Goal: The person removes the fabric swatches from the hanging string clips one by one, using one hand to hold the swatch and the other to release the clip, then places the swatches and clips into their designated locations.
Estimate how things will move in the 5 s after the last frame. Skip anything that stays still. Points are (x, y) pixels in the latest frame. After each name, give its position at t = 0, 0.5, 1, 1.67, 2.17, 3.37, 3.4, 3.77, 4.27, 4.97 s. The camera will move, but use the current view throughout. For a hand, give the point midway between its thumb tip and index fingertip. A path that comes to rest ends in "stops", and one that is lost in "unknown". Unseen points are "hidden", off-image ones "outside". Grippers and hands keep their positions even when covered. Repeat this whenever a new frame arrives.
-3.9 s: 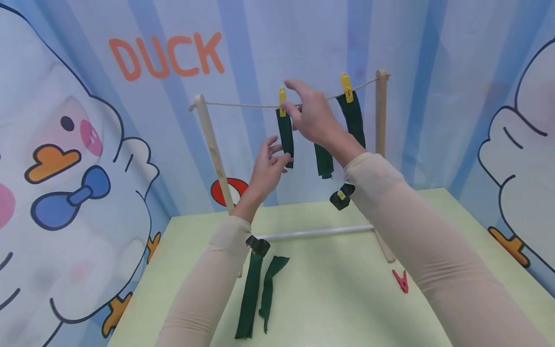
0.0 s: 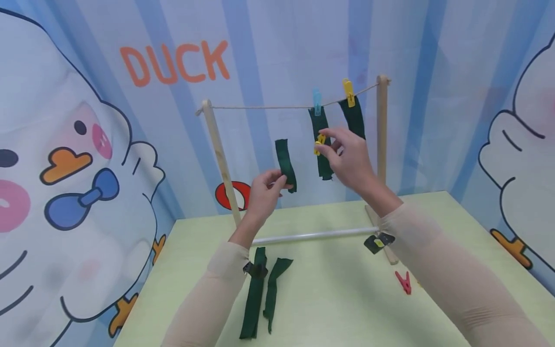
dark green fabric strip: (285, 165) (284, 181) (286, 202) (288, 229) (290, 247) (294, 273) (294, 275) (289, 284) stops
yellow clothespin: (319, 144) (342, 173) (378, 195) (402, 232) (421, 253) (428, 274) stops
left hand: (286, 176) (285, 190) (286, 207) (287, 228) (288, 241) (290, 259) (290, 259) (287, 272) (283, 271) (282, 265)
right hand: (314, 143) (334, 171) (364, 194) (387, 223) (405, 237) (409, 257) stops

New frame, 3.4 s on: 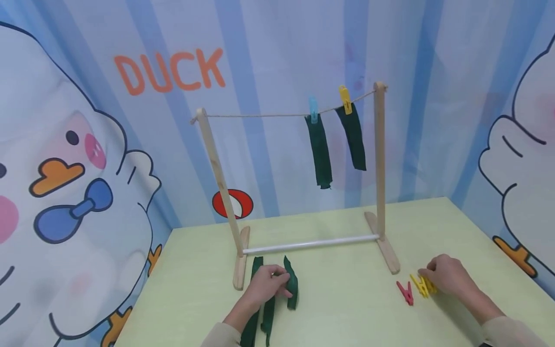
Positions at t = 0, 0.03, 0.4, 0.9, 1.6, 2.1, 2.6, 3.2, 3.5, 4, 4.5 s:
dark green fabric strip: (292, 283) (292, 285) (288, 295) stops
left hand: (288, 268) (288, 269) (285, 282) (281, 281) (280, 274) (279, 275) (279, 272) (276, 262) (277, 254) (281, 228) (284, 201)
right hand: (411, 265) (411, 265) (411, 266) (413, 266) (413, 267) (413, 266) (416, 260) (409, 249) (400, 241) (382, 218) (366, 197)

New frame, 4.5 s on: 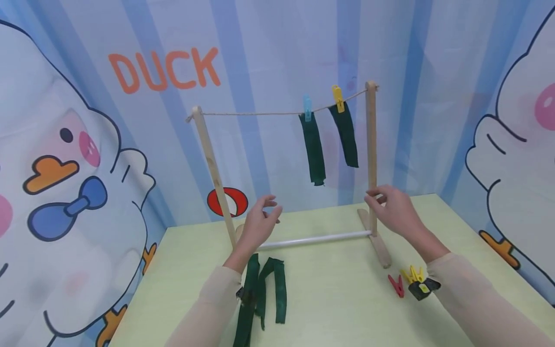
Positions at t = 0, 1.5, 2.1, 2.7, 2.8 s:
left hand: (279, 199) (294, 175) (297, 166) (303, 163) unknown
right hand: (359, 194) (325, 136) (317, 115) (305, 109) unknown

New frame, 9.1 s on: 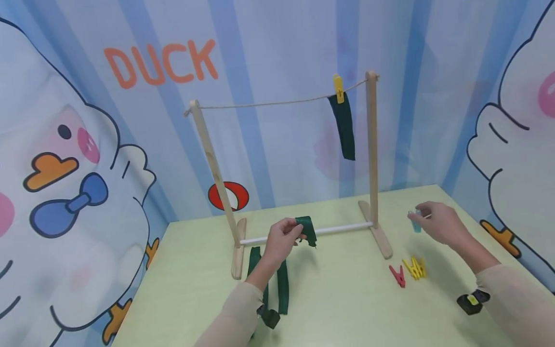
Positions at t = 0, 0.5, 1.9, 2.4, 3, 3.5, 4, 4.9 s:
dark green fabric strip: (306, 229) (305, 241) (299, 278) stops
light blue clothespin: (416, 221) (432, 251) (438, 272) stops
left hand: (300, 221) (298, 232) (291, 275) (288, 275) (289, 276) (289, 276) (288, 267) (293, 235)
right hand: (400, 207) (416, 242) (421, 257) (420, 255) (419, 255) (420, 254) (424, 249) (409, 221)

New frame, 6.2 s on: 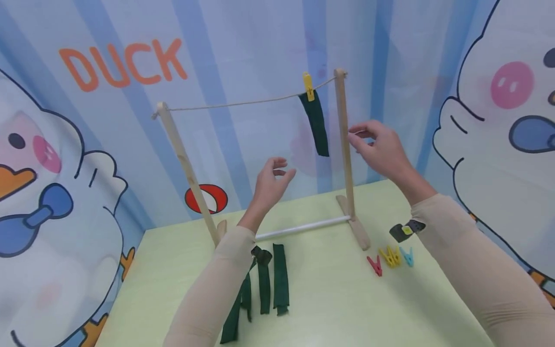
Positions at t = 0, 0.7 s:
left hand: (290, 165) (301, 149)
right hand: (342, 137) (323, 105)

